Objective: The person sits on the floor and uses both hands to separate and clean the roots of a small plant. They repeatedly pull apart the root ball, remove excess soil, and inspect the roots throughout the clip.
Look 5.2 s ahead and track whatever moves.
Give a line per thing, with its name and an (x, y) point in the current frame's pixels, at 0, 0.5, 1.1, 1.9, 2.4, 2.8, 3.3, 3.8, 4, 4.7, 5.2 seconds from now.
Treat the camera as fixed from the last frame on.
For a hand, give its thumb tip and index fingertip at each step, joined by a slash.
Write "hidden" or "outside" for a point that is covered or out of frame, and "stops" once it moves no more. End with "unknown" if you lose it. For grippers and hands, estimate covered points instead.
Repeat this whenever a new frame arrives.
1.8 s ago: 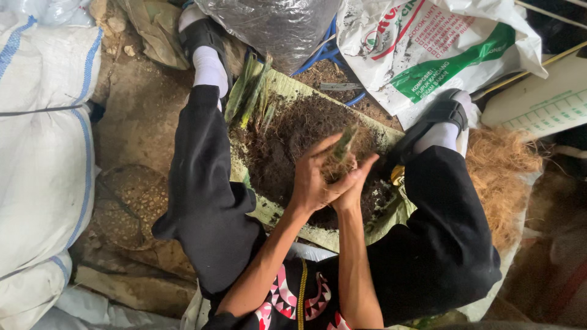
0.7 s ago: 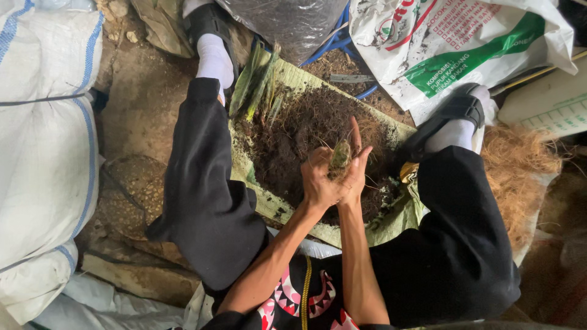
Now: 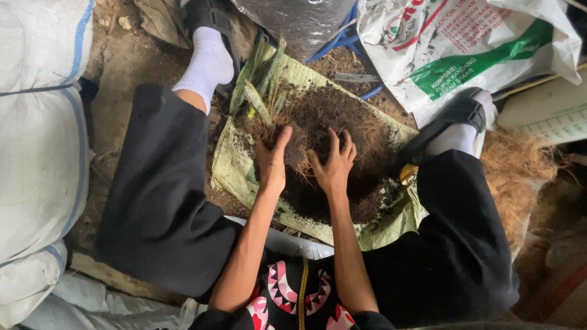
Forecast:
small green plant with soil root ball: (274, 132) (281, 133) (286, 137) (285, 132) (328, 136) (328, 145) (332, 148) (328, 148) (327, 153) (337, 150) (332, 154)
left hand: (290, 130)/(258, 123) (290, 134)/(271, 121) (270, 122)/(286, 115) (303, 137)/(290, 121) (323, 141)/(323, 123) (340, 146)/(333, 139) (345, 158)/(330, 139) (338, 153)/(324, 138) (335, 151)/(314, 134) (351, 157)/(335, 138) (348, 155)/(337, 146)
right hand: (312, 153)/(331, 130) (320, 178)/(321, 152) (349, 151)/(352, 140) (318, 178)/(314, 162) (334, 155)/(337, 142) (350, 170)/(357, 148) (367, 160)/(365, 139) (371, 160)/(363, 137) (371, 162)/(360, 137) (379, 154)/(357, 129) (368, 157)/(344, 141)

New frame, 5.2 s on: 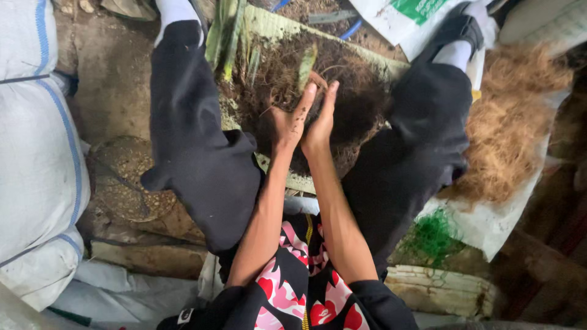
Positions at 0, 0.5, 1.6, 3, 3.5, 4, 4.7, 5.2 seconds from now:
small green plant with soil root ball: (297, 92) (287, 87) (278, 92) (290, 56) (301, 64) (311, 63) (313, 67) (282, 57)
left hand: (311, 88)/(301, 82) (308, 83)/(291, 72) (280, 82)/(290, 78) (259, 48)/(296, 63) (320, 76)/(327, 74) (309, 57)/(294, 61) (333, 81)/(336, 69) (307, 57)/(303, 44)
right hand: (336, 89)/(310, 78) (329, 91)/(310, 72) (291, 113)/(300, 91) (309, 69)/(311, 55) (335, 68)/(350, 52) (352, 46)/(366, 37) (367, 48)/(349, 28) (372, 26)/(357, 32)

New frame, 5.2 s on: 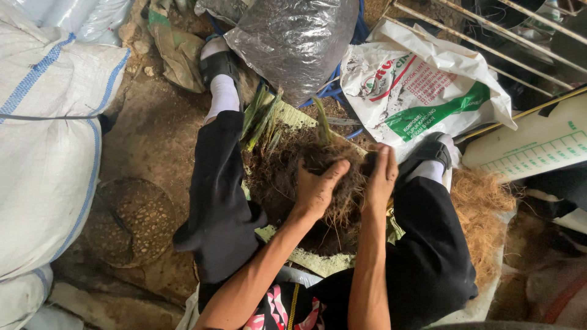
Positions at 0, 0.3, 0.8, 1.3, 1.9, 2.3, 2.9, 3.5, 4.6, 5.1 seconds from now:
small green plant with soil root ball: (327, 159) (312, 151) (302, 149) (299, 146) (305, 148) (248, 128) (283, 149) (302, 138) (322, 158) (319, 149)
left hand: (346, 164)/(342, 154) (331, 152)/(326, 148) (329, 156)/(316, 143) (324, 152)/(307, 143) (326, 154)/(301, 144) (281, 136)/(247, 128) (254, 141)/(277, 130) (311, 140)/(286, 137) (322, 143)/(330, 148) (336, 147)/(333, 147)
right hand: (386, 149)/(372, 148) (341, 174)/(348, 154) (357, 162)/(345, 158) (331, 187)/(334, 192) (331, 200)/(340, 216) (354, 201)/(347, 202) (322, 176)/(316, 157) (292, 194)/(297, 178) (334, 183)/(340, 160) (338, 181)/(347, 150)

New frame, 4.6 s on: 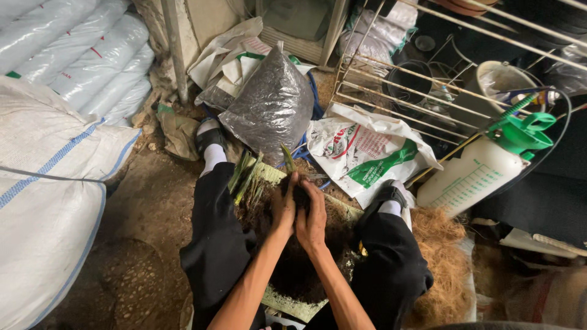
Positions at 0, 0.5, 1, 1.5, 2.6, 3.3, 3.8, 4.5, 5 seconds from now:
small green plant with soil root ball: (294, 186) (292, 181) (302, 187) (311, 199) (317, 207) (257, 181) (259, 186) (280, 194) (291, 198)
left hand: (294, 175)/(301, 182) (304, 177)/(303, 180) (317, 185)/(308, 179) (321, 198)/(309, 189) (328, 206)/(317, 201) (269, 179)/(258, 173) (265, 180)/(255, 181) (266, 185)/(265, 181) (282, 186)/(285, 182)
right hand: (305, 203)/(306, 183) (308, 203)/(312, 179) (321, 194)/(309, 190) (332, 196)/(314, 190) (333, 186)/(307, 178) (291, 194)/(305, 185) (283, 241)/(280, 224) (302, 198)/(308, 181) (300, 201)/(298, 189)

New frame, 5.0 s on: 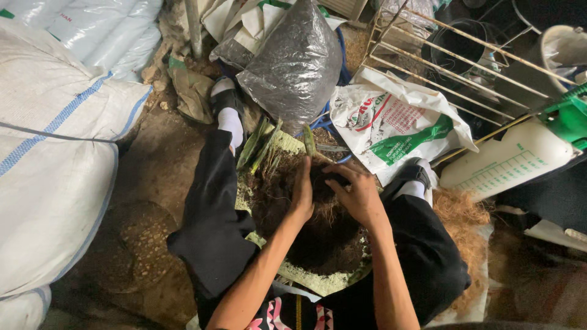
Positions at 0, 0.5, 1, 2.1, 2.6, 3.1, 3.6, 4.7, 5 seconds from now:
small green plant with soil root ball: (316, 176) (311, 167) (281, 164) (286, 162) (295, 160) stops
left hand: (306, 162)/(308, 156) (320, 170)/(314, 161) (292, 166)/(277, 161) (295, 165)/(274, 162) (303, 161)/(284, 158) (304, 160)/(291, 155) stops
right hand: (329, 182)/(327, 169) (341, 170)/(343, 157) (284, 222)/(313, 201) (327, 196)/(339, 190) (336, 195)/(344, 178) (344, 195)/(352, 173) (345, 188)/(350, 172) (358, 180)/(365, 166) (320, 209)/(333, 189)

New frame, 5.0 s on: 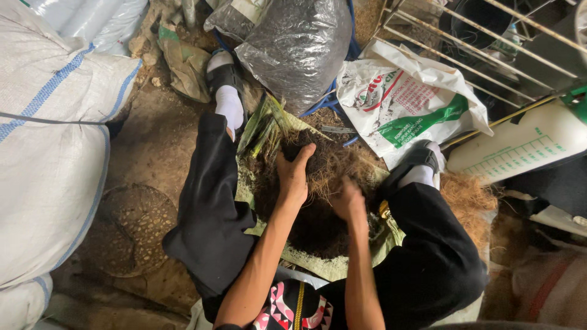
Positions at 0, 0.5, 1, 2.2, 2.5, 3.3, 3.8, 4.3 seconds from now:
small green plant with soil root ball: (298, 147) (306, 150) (314, 151) (318, 160) (334, 168) (325, 165) (342, 182) (330, 168)
left hand: (311, 147)/(298, 139) (297, 140)/(291, 136) (323, 150)/(307, 140) (334, 164)/(331, 159) (352, 171)/(345, 161) (348, 162)/(340, 165) (362, 186)/(351, 177) (349, 163)/(340, 171)
right hand: (325, 194)/(339, 174) (310, 217)/(312, 193) (346, 182)/(358, 156) (342, 171)/(342, 152) (362, 164)/(337, 156) (371, 167)/(343, 153) (379, 170)/(351, 143) (377, 166)/(352, 144)

